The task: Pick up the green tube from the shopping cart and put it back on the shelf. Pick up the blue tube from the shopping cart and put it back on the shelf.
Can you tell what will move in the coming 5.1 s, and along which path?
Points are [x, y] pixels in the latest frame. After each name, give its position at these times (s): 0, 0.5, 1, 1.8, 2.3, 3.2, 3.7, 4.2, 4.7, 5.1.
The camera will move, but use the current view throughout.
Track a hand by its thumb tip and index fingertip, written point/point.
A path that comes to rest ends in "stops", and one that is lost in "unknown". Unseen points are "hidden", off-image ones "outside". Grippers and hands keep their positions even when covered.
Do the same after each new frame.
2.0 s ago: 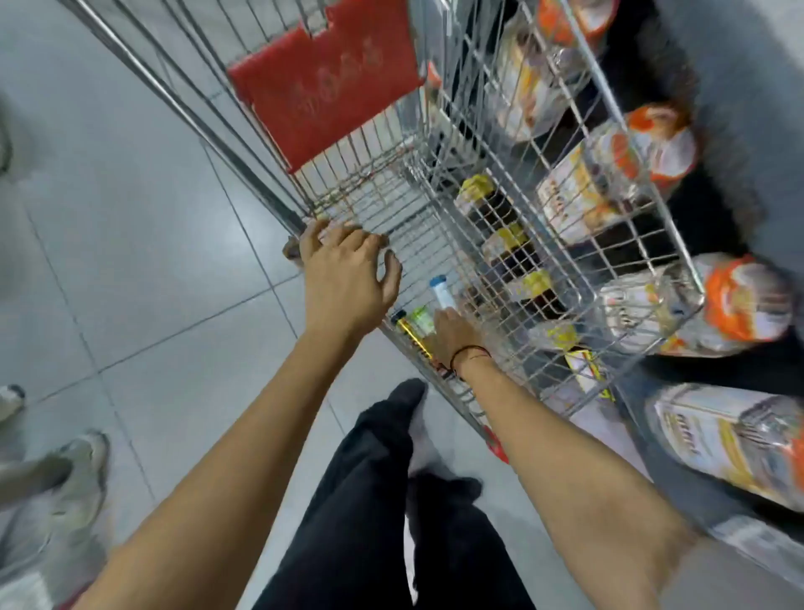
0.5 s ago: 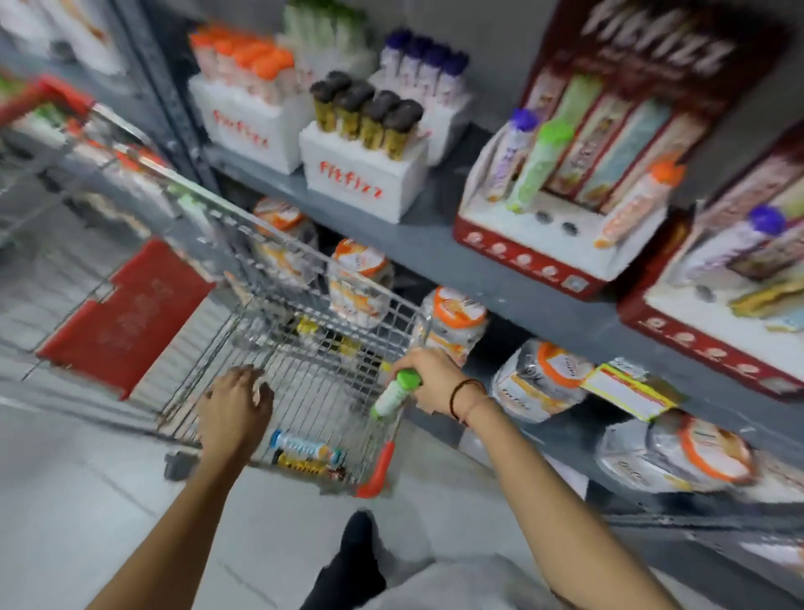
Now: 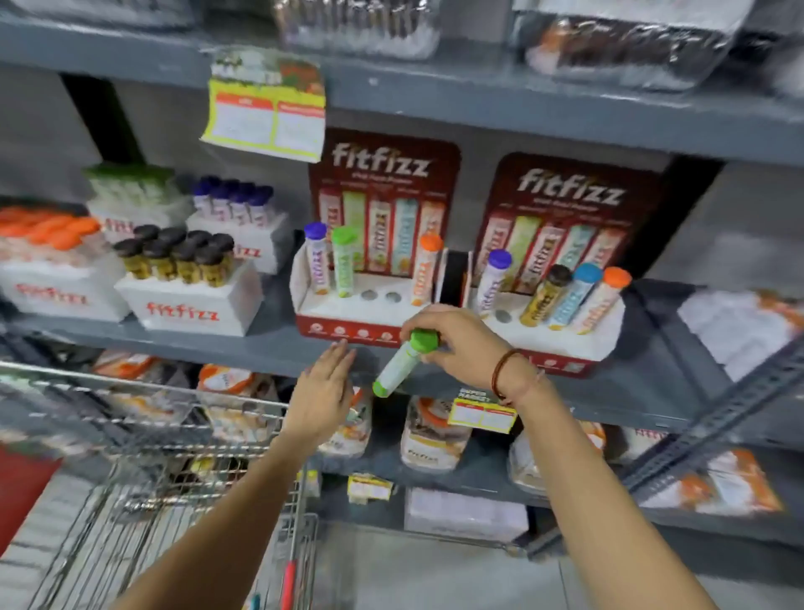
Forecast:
green fitfizz tube: [403, 363] [471, 334] [516, 309] [523, 284] [518, 289] hidden hidden hidden hidden hidden
blue fitfizz tube: [213, 594] [213, 594] [213, 594] [213, 594] [213, 594] [213, 594] [213, 594] outside [221, 583] [234, 523]
left hand: [348, 382]/[349, 355] [392, 395]/[391, 368] [421, 393]/[415, 362] [437, 397]/[436, 359] [437, 395]/[436, 358] [114, 547]/[116, 523] outside/[49, 603] [52, 607]/[55, 609] [58, 607]/outside outside/[114, 603]
right hand: [428, 351]/[404, 333] [480, 316]/[467, 291] [509, 272]/[520, 266] [529, 261]/[532, 236] [513, 271]/[518, 247] [242, 424]/[245, 427] [196, 590]/[201, 596] outside [197, 577]/[189, 566] [215, 521]/[236, 509]

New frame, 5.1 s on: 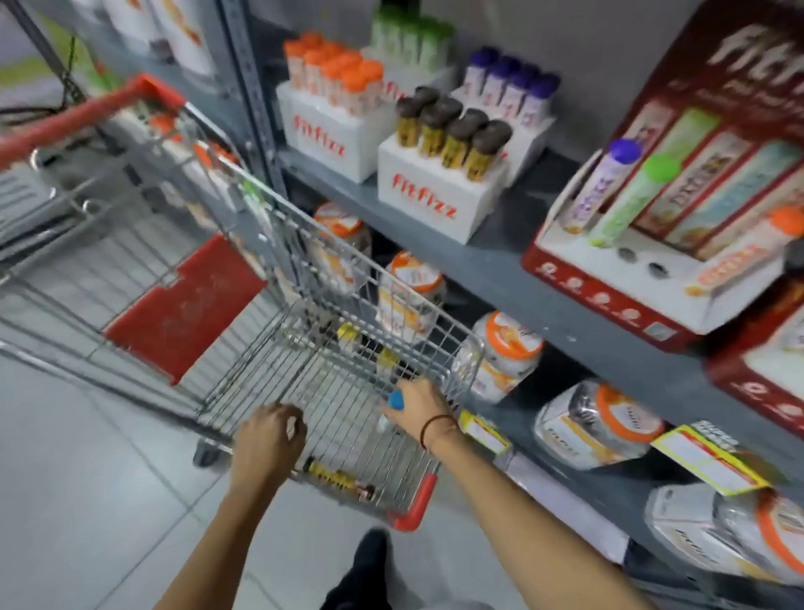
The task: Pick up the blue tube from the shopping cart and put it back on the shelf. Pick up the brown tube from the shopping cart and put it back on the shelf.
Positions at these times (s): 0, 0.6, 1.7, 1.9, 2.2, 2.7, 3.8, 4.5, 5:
blue fitfizz tube: [389, 413] [616, 347] [691, 232] [684, 236] [675, 239] [686, 243] hidden hidden hidden
brown fitfizz tube: [338, 479] [338, 479] [338, 479] [338, 479] [338, 479] [338, 479] [338, 479] [338, 488] [360, 460]
left hand: [296, 431]/[298, 425] [534, 355]/[548, 317] [554, 357]/[574, 312] [548, 357]/[575, 311] [548, 355]/[577, 308] [519, 318]/[536, 286] [251, 420]/[250, 399] [253, 408]/[255, 412] [257, 409]/[257, 419]
right hand: [381, 405]/[397, 403] [664, 334]/[674, 320] [754, 195]/[762, 179] [727, 202]/[737, 181] [697, 207]/[718, 190] [730, 210]/[734, 197] [341, 436]/[343, 437] [314, 468]/[307, 460] [348, 441]/[346, 433]

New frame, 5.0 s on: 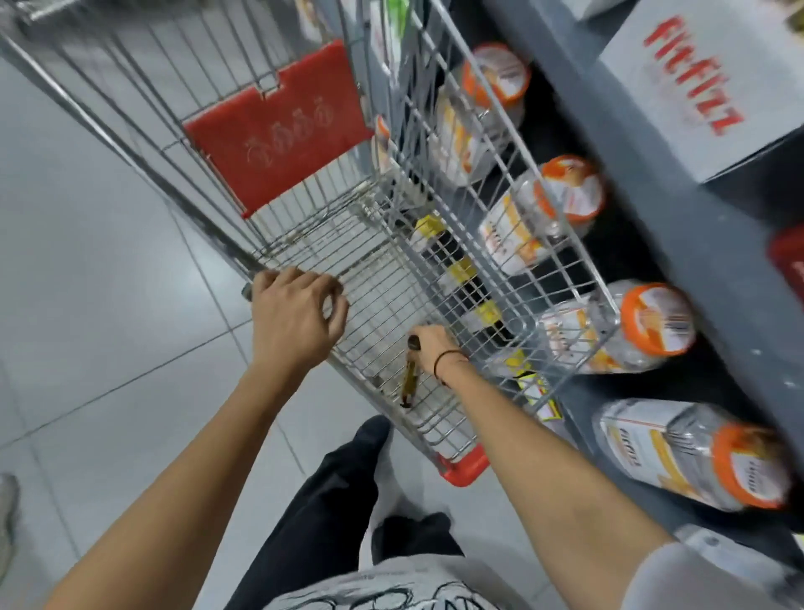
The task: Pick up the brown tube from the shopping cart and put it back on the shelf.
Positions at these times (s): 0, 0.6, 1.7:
brown fitfizz tube: [411, 372] [581, 324] outside
left hand: [339, 292]/[334, 301] [413, 293]/[414, 269] [754, 388]/outside
right hand: [408, 351]/[408, 342] [577, 299]/[591, 292] outside

